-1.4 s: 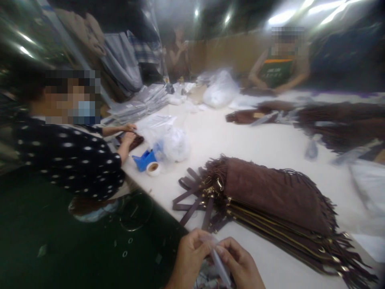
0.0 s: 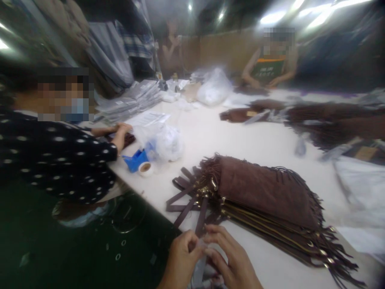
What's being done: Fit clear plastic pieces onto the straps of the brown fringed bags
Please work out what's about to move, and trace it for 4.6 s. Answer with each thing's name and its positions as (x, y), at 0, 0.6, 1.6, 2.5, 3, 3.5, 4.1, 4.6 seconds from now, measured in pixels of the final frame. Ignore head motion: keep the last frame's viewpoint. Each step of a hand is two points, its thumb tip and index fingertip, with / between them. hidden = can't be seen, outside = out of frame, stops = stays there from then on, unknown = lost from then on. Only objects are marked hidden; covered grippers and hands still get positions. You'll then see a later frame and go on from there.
small clear plastic sleeve: (199, 261) (197, 244) (203, 233) (216, 219) (222, 220) (223, 213) (228, 242) (227, 235)
left hand: (204, 248)/(199, 252) (197, 245)/(193, 247) (204, 232)/(199, 231) (216, 206)/(218, 213) (217, 207)/(219, 205) (221, 201)/(220, 200) (228, 217)/(225, 228) (224, 221)/(222, 221)
right hand: (212, 251)/(205, 244) (224, 208)/(223, 210) (215, 203)/(217, 210) (225, 213)/(221, 215) (232, 207)/(228, 214) (230, 202)/(224, 207) (237, 224)/(230, 233) (234, 222)/(230, 228)

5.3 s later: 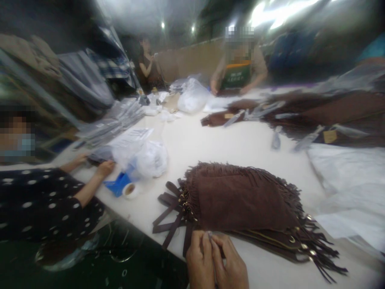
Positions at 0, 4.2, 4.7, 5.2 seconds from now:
small clear plastic sleeve: (210, 243) hidden hidden (205, 255)
right hand: (213, 244)/(208, 242) outside outside (302, 275)/(296, 269)

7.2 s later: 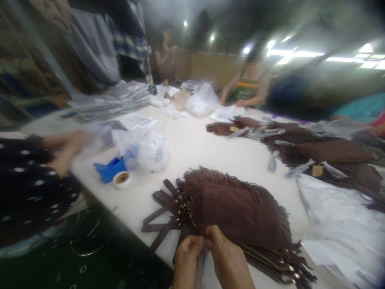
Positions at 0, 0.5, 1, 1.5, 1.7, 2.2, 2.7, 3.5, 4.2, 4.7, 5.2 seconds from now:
small clear plastic sleeve: (201, 262) (207, 259) (207, 258) (208, 249) (209, 257) (213, 265) (213, 269) (216, 269) (207, 267) (209, 268) (232, 284)
brown fringed bag: (238, 211) (238, 211) (238, 211) (238, 211) (238, 211) (238, 211) (238, 211) (238, 211) (250, 219) (252, 220) (262, 228)
left hand: (203, 237)/(202, 244) (209, 240)/(210, 240) (209, 241)/(209, 242) (208, 242)/(210, 241) (207, 243)/(210, 242) (209, 243)/(214, 245) (212, 245)/(214, 245) (215, 248)/(216, 247) (216, 288)/(214, 286) (216, 288)/outside (198, 266)/(198, 264)
right hand: (215, 244)/(206, 238) (215, 242)/(210, 239) (212, 247)/(207, 247) (211, 255)/(207, 246) (213, 253)/(207, 248) (211, 253)/(208, 251) (214, 255)/(213, 244) (235, 246)/(230, 247) (251, 239)/(245, 249) (252, 239)/(246, 249) (265, 245)/(261, 260)

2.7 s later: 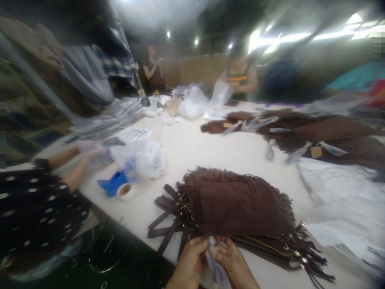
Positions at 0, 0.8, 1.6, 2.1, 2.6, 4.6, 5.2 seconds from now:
small clear plastic sleeve: (216, 262) (217, 260) (210, 260) (211, 260) (230, 269) (213, 235) (213, 235)
brown fringed bag: (242, 206) (242, 206) (240, 206) (241, 207) (250, 212) (243, 202) (243, 202)
left hand: (212, 240)/(215, 240) (215, 242)/(216, 241) (220, 281)/(221, 280) (220, 280)/(225, 285) (201, 261)/(202, 261) unknown
right hand: (214, 249)/(215, 240) (234, 238)/(231, 240) (249, 229)/(246, 240) (249, 229)/(246, 240) (261, 232)/(261, 248) (265, 245)/(262, 243) (347, 248)/(338, 248)

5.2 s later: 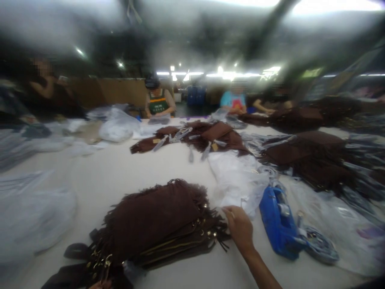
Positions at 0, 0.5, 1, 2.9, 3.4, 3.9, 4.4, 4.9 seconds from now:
small clear plastic sleeve: (221, 214) (208, 245) outside outside outside outside outside outside
right hand: (225, 209)/(225, 212) (213, 252)/(219, 264) (167, 286)/outside unknown

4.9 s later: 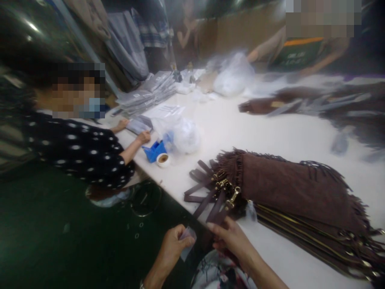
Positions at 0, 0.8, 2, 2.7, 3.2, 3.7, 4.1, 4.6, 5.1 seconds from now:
small clear plastic sleeve: (187, 243) (191, 248) (203, 266) (198, 285) (196, 273) (197, 256) (205, 252) (206, 257) (210, 269)
left hand: (196, 239)/(188, 240) (201, 249)/(193, 248) (208, 253)/(214, 261) (204, 279)/(208, 284) (199, 264)/(199, 270) (198, 250)/(194, 257) (207, 247)/(209, 255) (208, 254)/(210, 259) (213, 254)/(206, 256)
right hand: (210, 223)/(211, 220) (213, 221)/(215, 221) (232, 226)/(233, 229) (231, 228)/(234, 234) (232, 229)/(234, 235) (233, 228)/(235, 236) (232, 227)/(232, 235) (231, 224)/(232, 232) (234, 227)/(239, 236)

